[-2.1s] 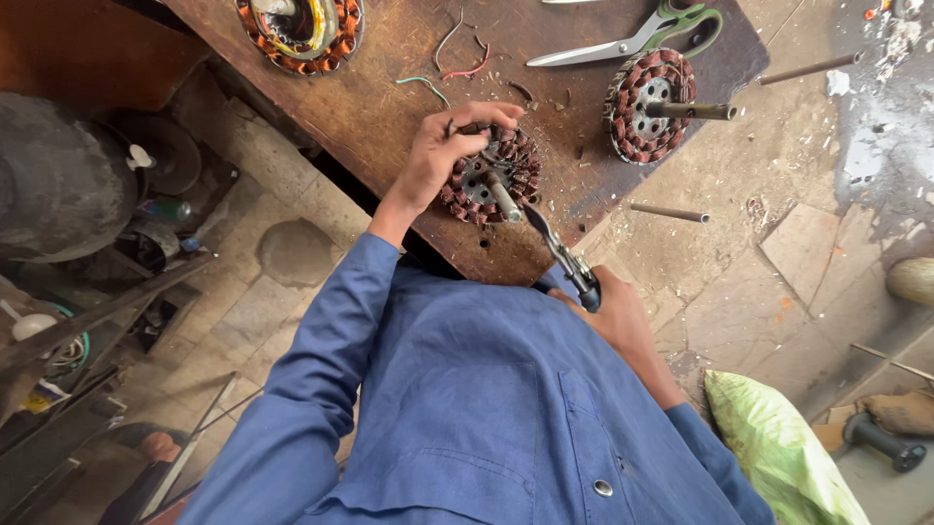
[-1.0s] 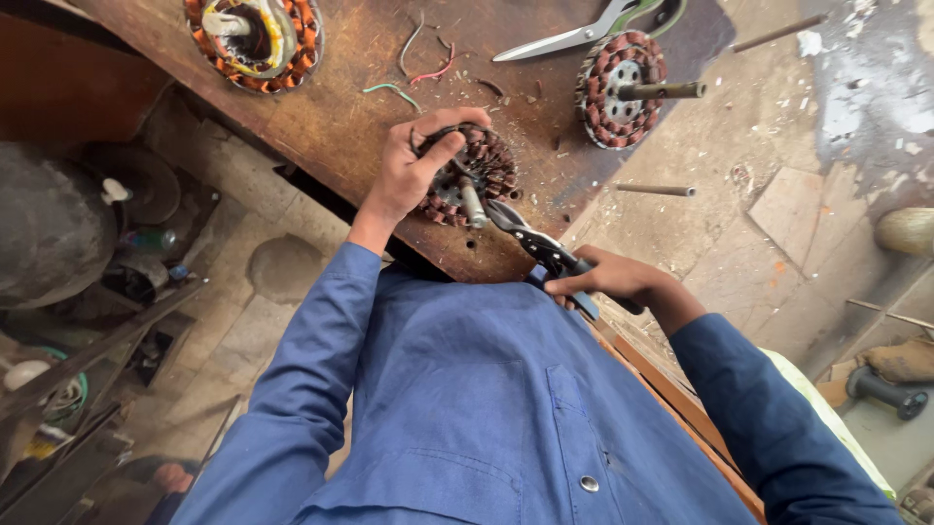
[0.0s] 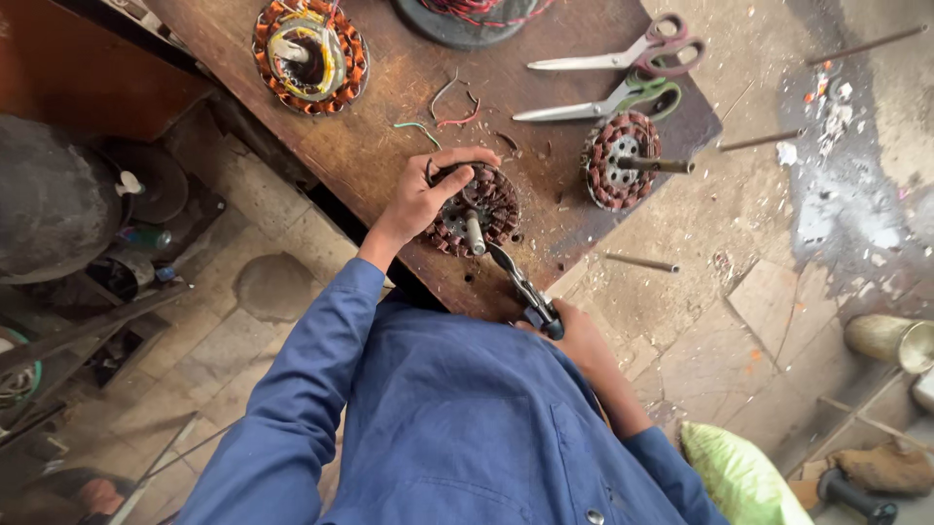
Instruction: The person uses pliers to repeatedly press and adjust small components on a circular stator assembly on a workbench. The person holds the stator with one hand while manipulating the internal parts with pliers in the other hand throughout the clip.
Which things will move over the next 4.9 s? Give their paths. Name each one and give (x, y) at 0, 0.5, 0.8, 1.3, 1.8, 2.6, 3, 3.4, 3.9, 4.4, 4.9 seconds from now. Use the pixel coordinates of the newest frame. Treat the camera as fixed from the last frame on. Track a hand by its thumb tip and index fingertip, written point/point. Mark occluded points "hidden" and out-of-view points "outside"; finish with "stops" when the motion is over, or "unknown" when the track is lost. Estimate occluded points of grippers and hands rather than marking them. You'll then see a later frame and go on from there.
left hand: (471, 169)/(490, 158) (472, 174)/(490, 168) (471, 168)/(489, 163) (473, 163)/(490, 154) (473, 170)/(491, 164) (461, 168)/(478, 158) (459, 154)/(477, 146) (442, 164)/(459, 134) (437, 157)/(457, 138) (443, 160)/(469, 149) (433, 140)/(466, 151)
right hand: (519, 324)/(542, 318) (510, 318)/(536, 317) (526, 316)/(546, 313) (527, 318)/(554, 308) (531, 320)/(574, 320) (520, 314)/(545, 312) (514, 318)/(544, 302) (520, 323)/(542, 315) (532, 320)/(547, 327) (528, 310)/(552, 306) (533, 313)/(554, 295)

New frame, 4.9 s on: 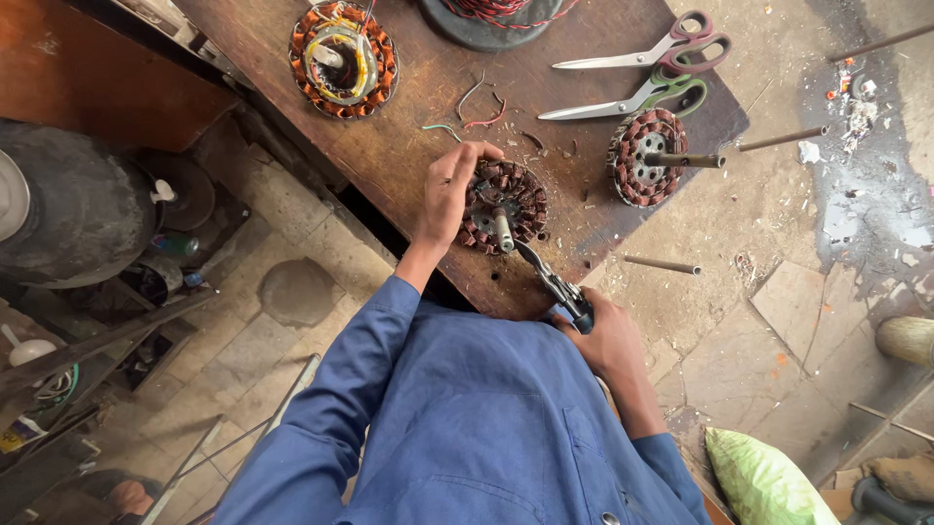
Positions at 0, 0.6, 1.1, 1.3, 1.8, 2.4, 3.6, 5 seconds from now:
dark-handled cutting pliers: (559, 289) (561, 300) (568, 301) (568, 298) (568, 278) (579, 283) stops
left hand: (472, 151)/(500, 161) (495, 160)/(503, 156) (488, 161)/(498, 157) (490, 165)/(495, 155) (489, 177)/(504, 165) (491, 176)/(500, 162) (478, 174)/(488, 145) (479, 167)/(492, 156)
right hand: (558, 320)/(577, 303) (556, 332)/(568, 321) (563, 336)/(585, 339) (566, 334)/(590, 341) (573, 308)/(593, 306) (578, 323)/(585, 292) (566, 312)/(575, 306) (562, 312)/(580, 316)

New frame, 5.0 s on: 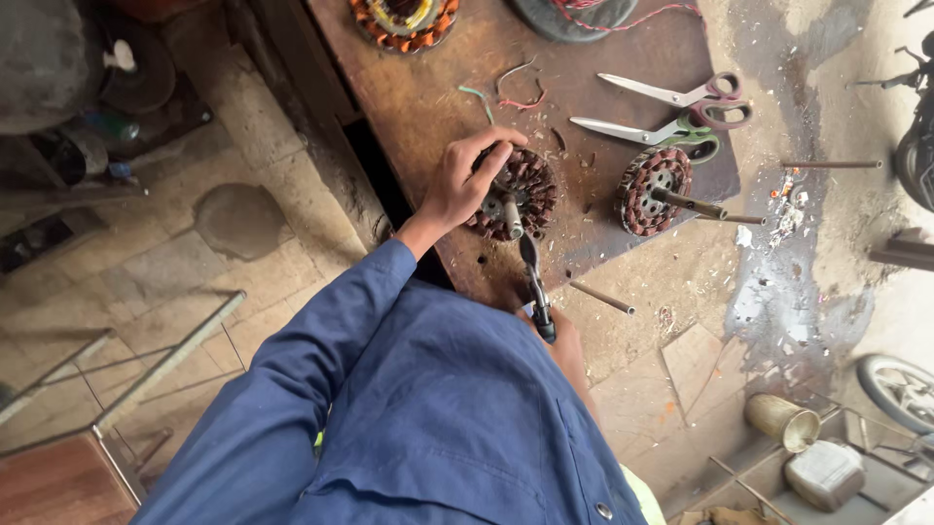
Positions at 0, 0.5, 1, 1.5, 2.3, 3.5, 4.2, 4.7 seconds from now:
dark-handled cutting pliers: (539, 295) (524, 287) (525, 292) (509, 297) (543, 282) (553, 323) (524, 294) (513, 291)
right hand: (521, 314)/(533, 324) (517, 312)/(531, 329) (511, 315)/(516, 314) (507, 324)/(505, 344) (545, 306)/(556, 338) (532, 340)/(538, 346) (528, 317)/(524, 334) (503, 309)/(509, 322)

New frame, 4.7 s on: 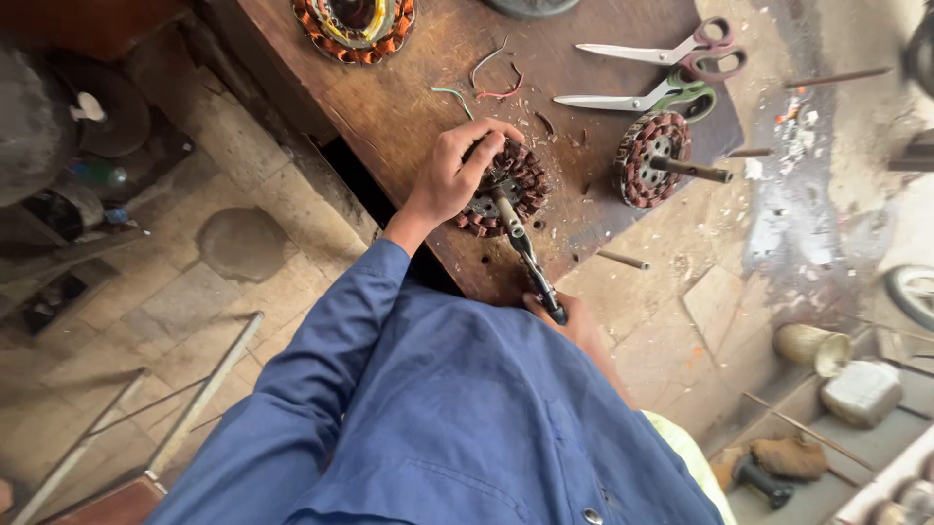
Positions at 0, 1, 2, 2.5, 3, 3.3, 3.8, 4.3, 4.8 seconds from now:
dark-handled cutting pliers: (539, 277) (549, 271) (542, 268) (531, 277) (556, 260) (553, 261) (533, 271) (537, 271) (542, 264)
right hand: (530, 299)/(541, 307) (541, 297)/(559, 306) (539, 297)/(560, 308) (529, 296)/(539, 298) (552, 290)/(594, 290) (553, 292)/(567, 290) (536, 302)/(547, 307) (535, 317)/(557, 305) (535, 306)/(532, 309)

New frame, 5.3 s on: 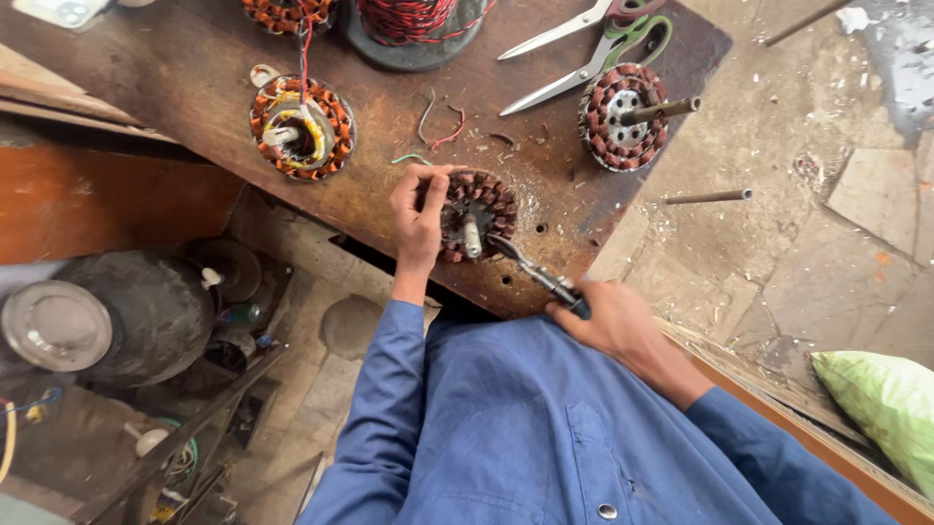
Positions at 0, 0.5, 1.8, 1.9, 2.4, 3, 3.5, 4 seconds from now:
stator with dark brown copper windings and shaft: (471, 216) (525, 235) (526, 245) (528, 240) (515, 230) (517, 218) (510, 220) (501, 216)
dark-handled cutting pliers: (544, 279) (576, 280) (623, 279) (622, 275) (607, 279) (607, 288) (610, 280) (581, 271)
left hand: (442, 175)/(449, 174) (509, 192)/(512, 189) (546, 207)/(550, 210) (554, 207)/(553, 212) (482, 178)/(510, 177) (489, 173)/(491, 175) (475, 180)/(497, 174) (475, 184)/(491, 178)
right hand: (555, 311)/(578, 309) (575, 307)/(589, 270) (630, 293)/(667, 312) (627, 293)/(664, 316) (616, 301)/(629, 291) (604, 319)/(627, 309) (618, 305)/(640, 314) (585, 300)/(606, 295)

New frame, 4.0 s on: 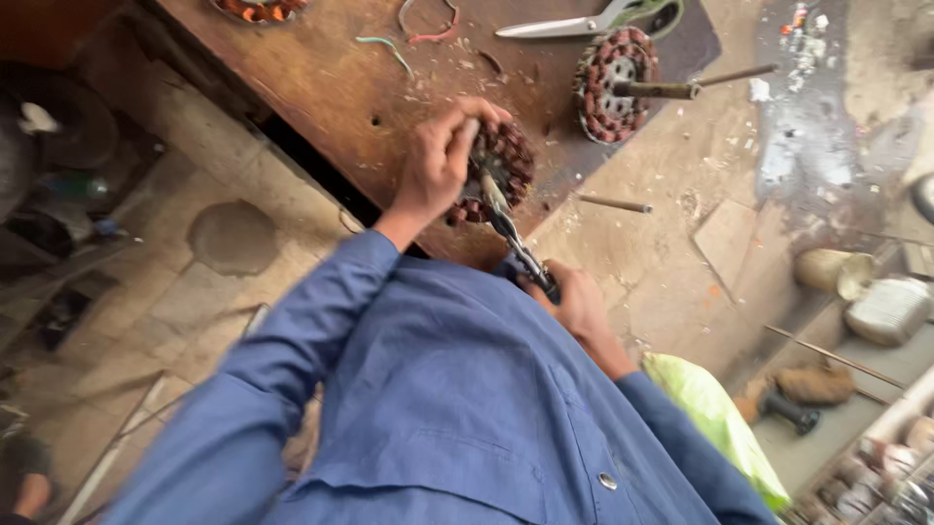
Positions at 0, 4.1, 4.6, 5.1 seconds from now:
stator with dark brown copper windings and shaft: (486, 174) (453, 168) (475, 153) (459, 159)
dark-handled cutting pliers: (527, 258) hidden (516, 234) (506, 241)
left hand: (470, 128)/(489, 127) (330, 139)/(378, 117) (444, 152)/(437, 139) (449, 126)/(452, 97)
right hand: (525, 287)/(542, 288) (526, 252)/(546, 227) (511, 273)/(526, 263) (499, 272)/(519, 281)

